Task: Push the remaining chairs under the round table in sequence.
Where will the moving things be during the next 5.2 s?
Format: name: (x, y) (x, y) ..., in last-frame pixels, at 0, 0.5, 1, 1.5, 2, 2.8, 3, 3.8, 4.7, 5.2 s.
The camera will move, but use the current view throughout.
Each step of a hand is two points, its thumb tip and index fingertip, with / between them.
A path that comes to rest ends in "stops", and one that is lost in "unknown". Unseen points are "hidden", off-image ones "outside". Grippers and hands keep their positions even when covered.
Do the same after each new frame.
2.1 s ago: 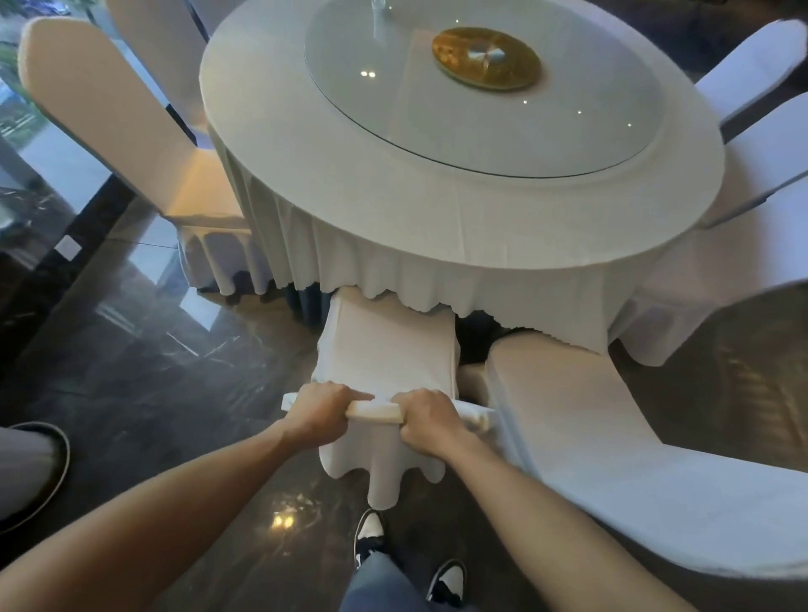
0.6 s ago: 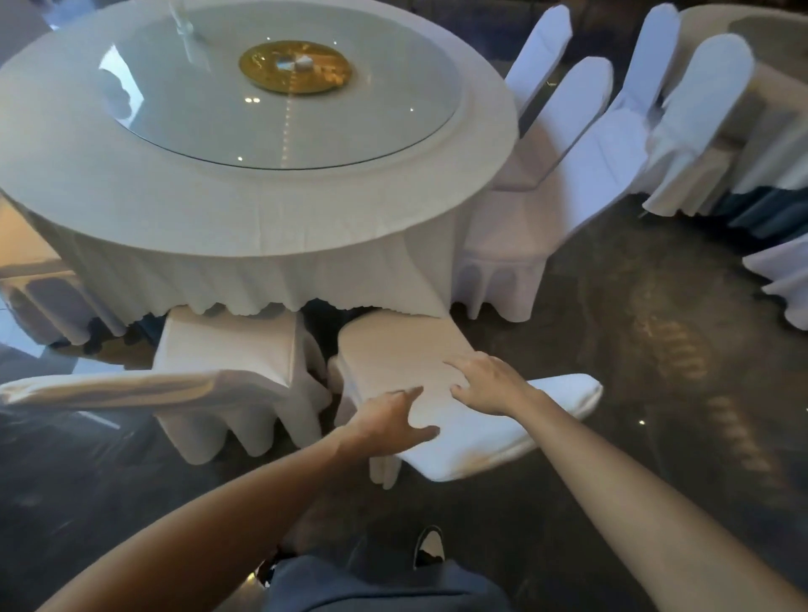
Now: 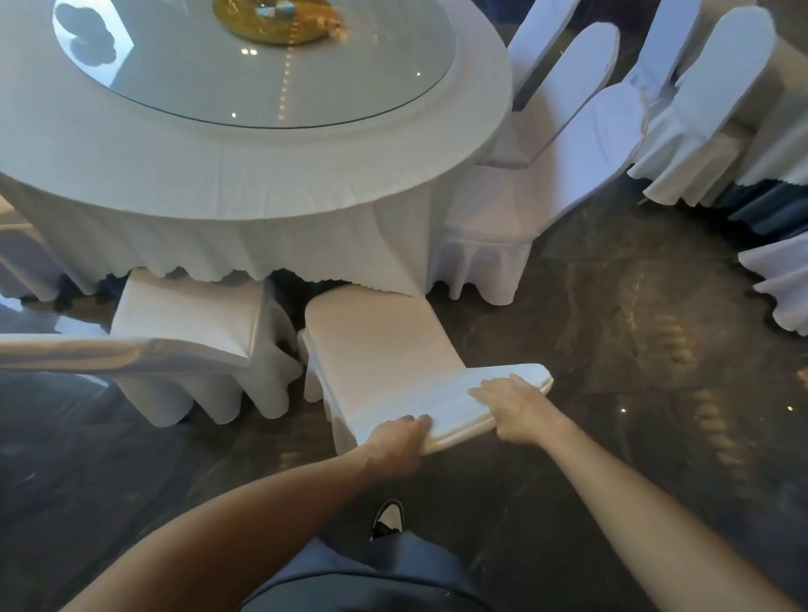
white covered banquet chair: (404, 385) (369, 353) (337, 337) (341, 348) (340, 340) (361, 342) stops
white covered banquet chair: (530, 196) (530, 196) (530, 196) (530, 196) (530, 196) (530, 196) (530, 196) (530, 196) (543, 181) (543, 178)
left hand: (418, 456)/(425, 428) (331, 399)/(349, 385) (264, 352)/(281, 343) (268, 365)/(291, 348) (308, 367)/(311, 358) (512, 243)/(501, 233) (558, 204)/(541, 186) (690, 103)/(661, 79) (649, 119)/(623, 126) (639, 125)/(619, 123)
right hand: (500, 421)/(472, 394) (417, 380)/(406, 373) (341, 352)/(332, 345) (349, 363)/(338, 351) (372, 365)/(362, 346) (570, 262)/(555, 252) (611, 210)/(594, 192) (705, 92)/(699, 61) (634, 111)/(611, 110) (636, 102)/(630, 104)

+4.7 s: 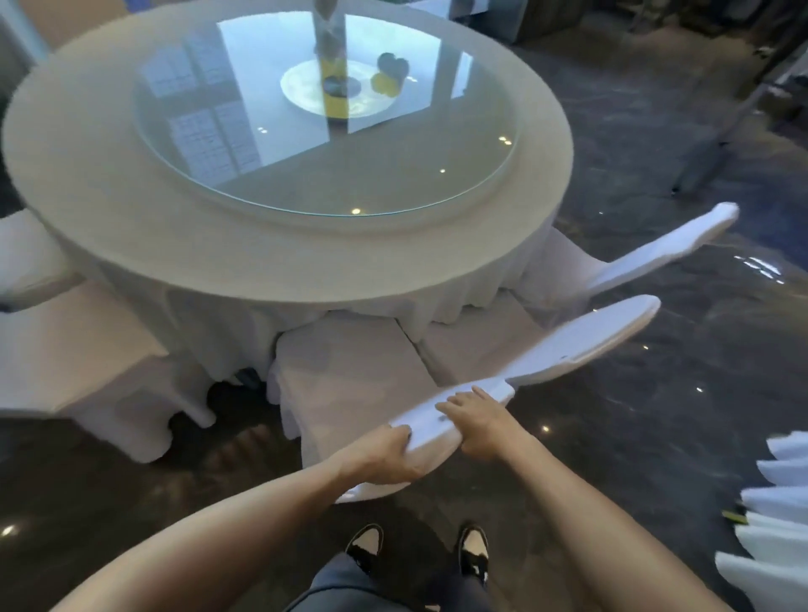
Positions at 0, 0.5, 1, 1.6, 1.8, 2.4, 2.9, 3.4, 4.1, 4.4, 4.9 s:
white covered banquet chair: (518, 347) (518, 347) (518, 347) (518, 347) (518, 347) (522, 343) (514, 337) (511, 337) (516, 332) (520, 333) (524, 331)
white covered banquet chair: (593, 271) (593, 271) (593, 271) (593, 271) (593, 271) (593, 271) (593, 271) (593, 271) (593, 271) (611, 258) (616, 257)
left hand: (419, 472)/(406, 441) (422, 465)/(416, 431) (421, 457)/(415, 425) (422, 442)/(416, 418) (444, 428)/(435, 395) (483, 398)/(473, 379) (478, 389)/(471, 381) (486, 390)/(479, 382) (591, 338)/(574, 325) (617, 307)/(605, 296) (625, 294)/(615, 288)
right hand: (460, 440)/(439, 406) (472, 431)/(462, 425) (469, 422)/(457, 417) (484, 406)/(473, 401) (512, 391)/(489, 368) (599, 343)/(588, 339) (584, 330)/(579, 328) (585, 329)/(578, 327) (630, 305)/(619, 292) (675, 264)/(660, 249) (691, 246)/(686, 249)

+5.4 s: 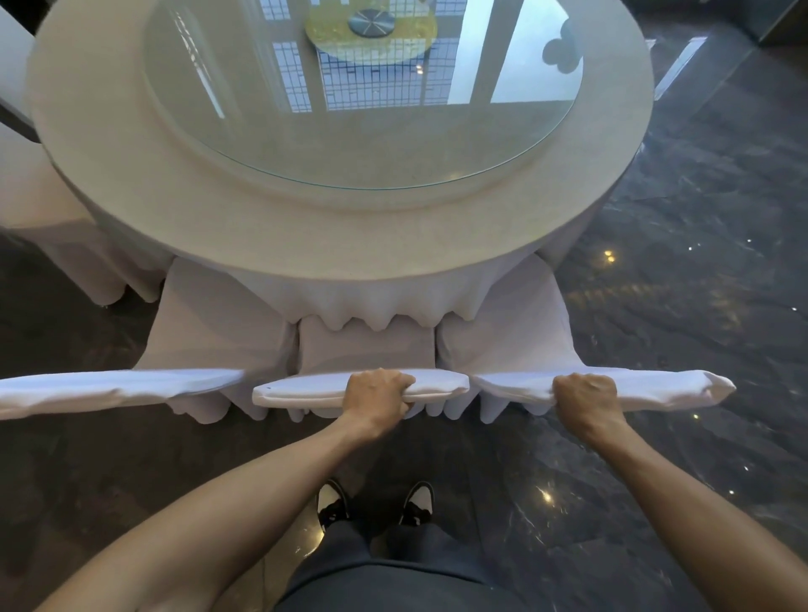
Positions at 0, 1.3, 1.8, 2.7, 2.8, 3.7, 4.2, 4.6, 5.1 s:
white covered banquet chair: (196, 363) (196, 363) (193, 353) (193, 354) (193, 354) (192, 358) (192, 360) (190, 365) (207, 346)
white covered banquet chair: (366, 371) (361, 370) (351, 373) (349, 368) (349, 370) (349, 370) (351, 368) (344, 368) (373, 363)
left hand: (406, 393)/(407, 381) (347, 405)/(351, 385) (150, 390)/(165, 380) (154, 408)/(165, 395) (155, 404)/(162, 397) (157, 409)/(164, 404) (161, 406)/(175, 398) (218, 387)/(225, 373) (375, 357)/(373, 334)
right hand: (570, 396)/(568, 397) (497, 411)/(495, 382) (397, 403)/(384, 378) (295, 398)/(293, 388) (297, 396)/(294, 390) (295, 393)/(294, 388) (298, 393)/(296, 389) (280, 404)/(293, 397) (425, 379)/(439, 373)

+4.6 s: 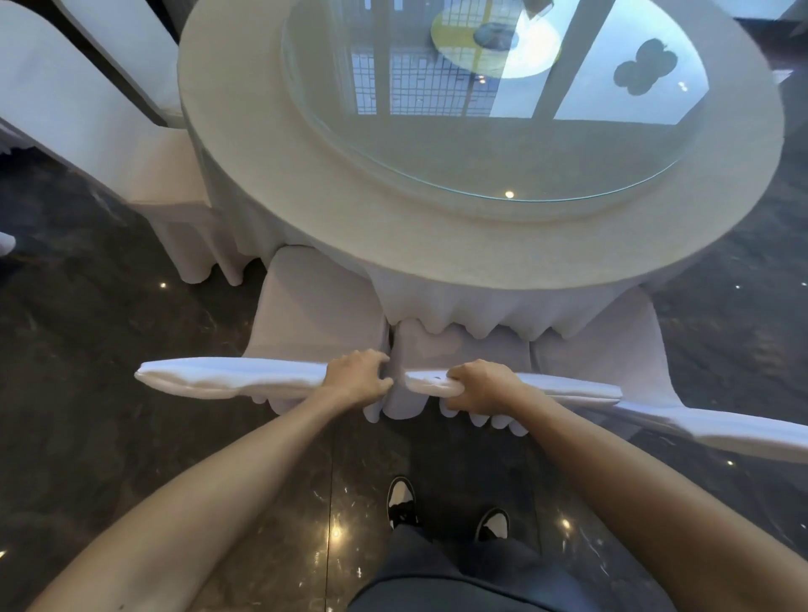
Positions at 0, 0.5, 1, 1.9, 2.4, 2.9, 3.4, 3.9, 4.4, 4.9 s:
white covered banquet chair: (300, 351) (317, 334) (317, 334) hidden hidden hidden hidden hidden hidden hidden
white covered banquet chair: (473, 372) (506, 370) (506, 370) hidden hidden hidden hidden hidden hidden hidden
left hand: (388, 378)/(385, 364) (551, 367)/(539, 343) outside outside outside outside outside outside outside outside
right hand: (450, 401)/(458, 396) (615, 395)/(610, 390) outside outside outside outside outside outside outside outside

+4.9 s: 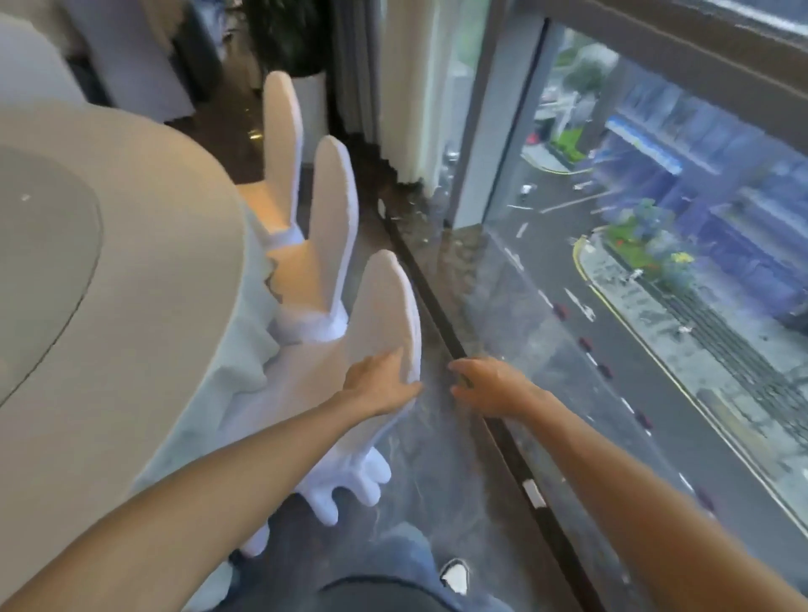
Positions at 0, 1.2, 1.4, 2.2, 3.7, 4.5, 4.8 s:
white covered banquet chair: (335, 391) (344, 372) (341, 377) (340, 383) (336, 399) stops
white covered banquet chair: (316, 265) (318, 234) (317, 232) (319, 233) (319, 228) (311, 225) (311, 224)
white covered banquet chair: (275, 183) (275, 183) (275, 183) (275, 183) (275, 183) (269, 160) (273, 159)
left hand: (420, 377)/(398, 353) (395, 270)/(386, 270) (385, 263)/(377, 268) (370, 262)/(362, 264) (354, 196)/(329, 204) (320, 148)/(311, 159) (319, 148)/(310, 160)
right hand: (456, 379)/(455, 364) (352, 210)/(341, 213) (351, 209)/(343, 214) (346, 209)/(343, 208) (345, 187)/(328, 187) (294, 112)/(280, 115) (294, 113)/(291, 118)

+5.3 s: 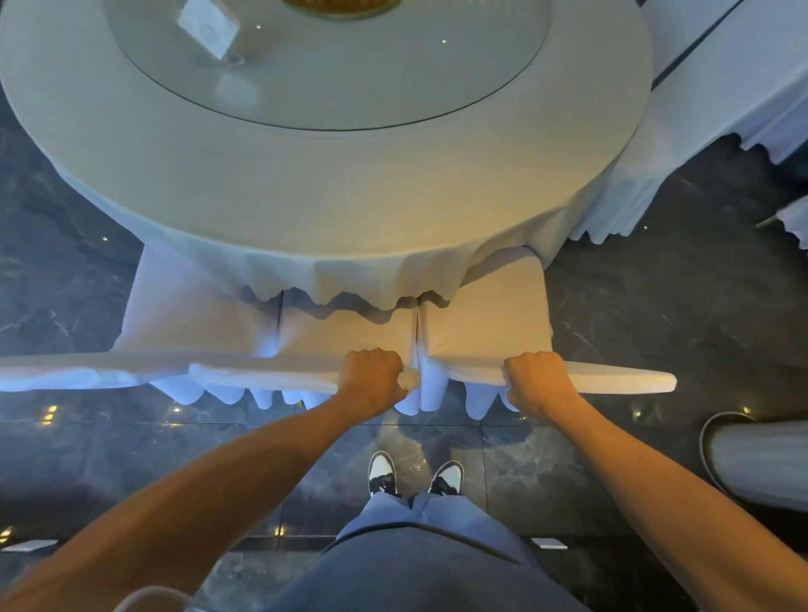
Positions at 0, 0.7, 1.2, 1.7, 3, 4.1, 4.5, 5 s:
white covered banquet chair: (331, 353) (332, 349) (342, 347) (336, 344) (347, 350) (527, 311) hidden hidden
white covered banquet chair: (505, 347) (525, 345) (512, 341) (508, 341) (512, 343) (411, 383) stops
left hand: (402, 379)/(389, 372) (403, 374)/(387, 369) (408, 367)/(391, 368) (408, 360)/(392, 362) (456, 363)/(450, 349) (712, 277)/(686, 272) (759, 208)/(732, 204) (805, 102)/(782, 108)
right hand: (516, 381)/(514, 375) (573, 382)/(570, 377) (529, 378)/(528, 372) (517, 374)/(519, 367) (512, 382)/(511, 363) (784, 315)/(768, 311) outside/(789, 206) outside

